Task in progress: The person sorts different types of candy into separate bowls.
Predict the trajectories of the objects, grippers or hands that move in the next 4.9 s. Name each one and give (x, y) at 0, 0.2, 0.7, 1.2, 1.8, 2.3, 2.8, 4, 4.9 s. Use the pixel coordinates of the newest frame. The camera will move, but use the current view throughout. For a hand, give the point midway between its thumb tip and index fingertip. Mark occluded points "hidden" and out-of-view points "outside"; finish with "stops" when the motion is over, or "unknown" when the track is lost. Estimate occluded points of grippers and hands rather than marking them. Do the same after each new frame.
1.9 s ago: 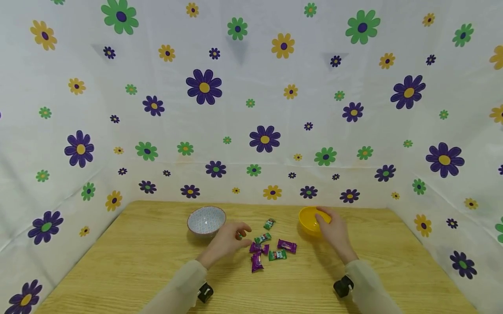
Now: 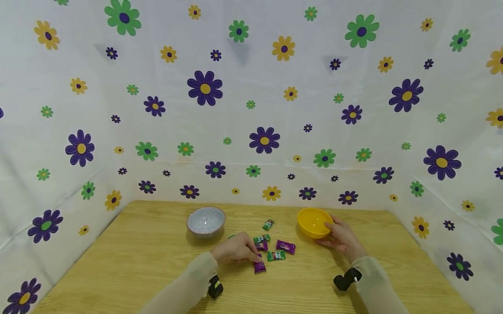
purple wrapped candy: (259, 265) (260, 265) (268, 249) (287, 231) (301, 221) (308, 228) (311, 231) stops
left hand: (252, 253) (252, 252) (258, 237) (274, 221) (288, 213) (294, 221) (286, 221) (254, 236) (251, 244)

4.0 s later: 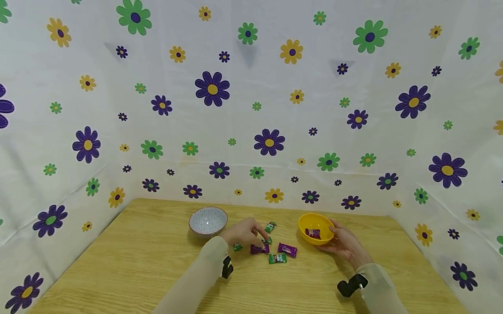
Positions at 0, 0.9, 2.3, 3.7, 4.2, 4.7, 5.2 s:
purple wrapped candy: (260, 249) (261, 250) (285, 232) (314, 231) (316, 228) stops
left hand: (257, 238) (253, 246) (277, 229) (300, 225) (292, 224) (283, 229) (278, 231)

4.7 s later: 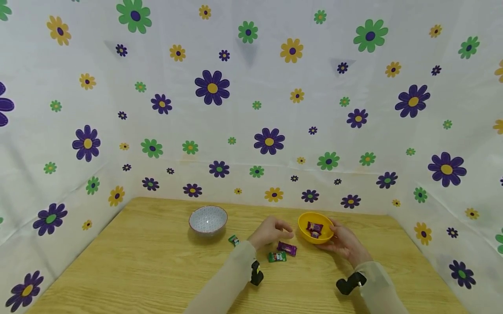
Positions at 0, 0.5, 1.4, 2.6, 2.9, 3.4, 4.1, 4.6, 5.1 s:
purple wrapped candy: (287, 249) (287, 249) (288, 249) (287, 247) (287, 247) (289, 240) (298, 224) (306, 225) (307, 232)
left hand: (283, 228) (278, 230) (276, 237) (276, 242) (277, 242) (278, 236) (289, 223) stops

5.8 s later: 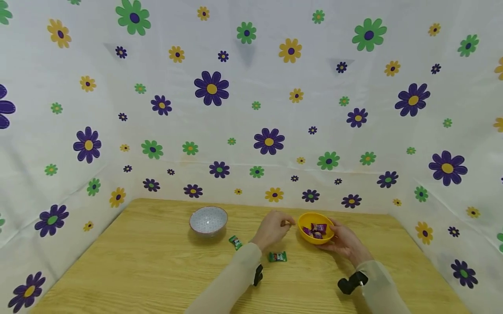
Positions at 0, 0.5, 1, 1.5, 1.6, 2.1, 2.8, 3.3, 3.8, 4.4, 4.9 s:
left hand: (282, 221) (274, 219) (262, 220) (242, 211) (238, 209) (209, 203) (189, 206) (191, 211) stops
right hand: (316, 217) (317, 217) (317, 218) (317, 218) (318, 218) (319, 219) (320, 218) (323, 211) (291, 218) (267, 238) (264, 246)

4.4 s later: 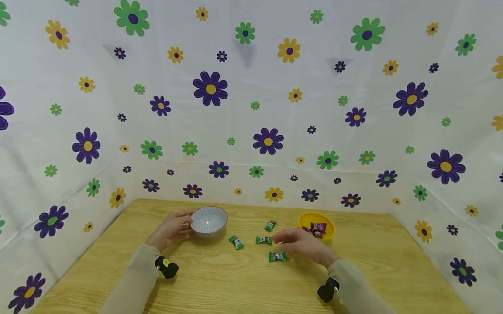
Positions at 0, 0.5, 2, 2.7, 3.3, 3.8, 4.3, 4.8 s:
green wrapped candy: (278, 256) (278, 258) (268, 249) (253, 236) (238, 228) (227, 224) (222, 222) (210, 229)
right hand: (267, 237) (264, 245) (258, 238) (245, 225) (232, 217) (223, 214) stops

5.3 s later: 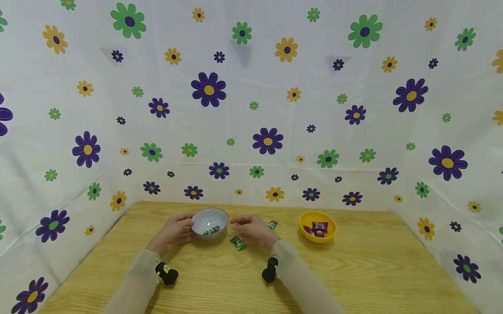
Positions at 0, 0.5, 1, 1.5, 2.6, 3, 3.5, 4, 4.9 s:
green wrapped candy: (238, 243) (238, 243) (238, 243) (239, 246) (238, 239) (237, 234) (231, 227) (222, 225) (211, 227)
right hand: (225, 220) (227, 225) (229, 234) (231, 238) (231, 230) (231, 225) (226, 219) (218, 216) (221, 216)

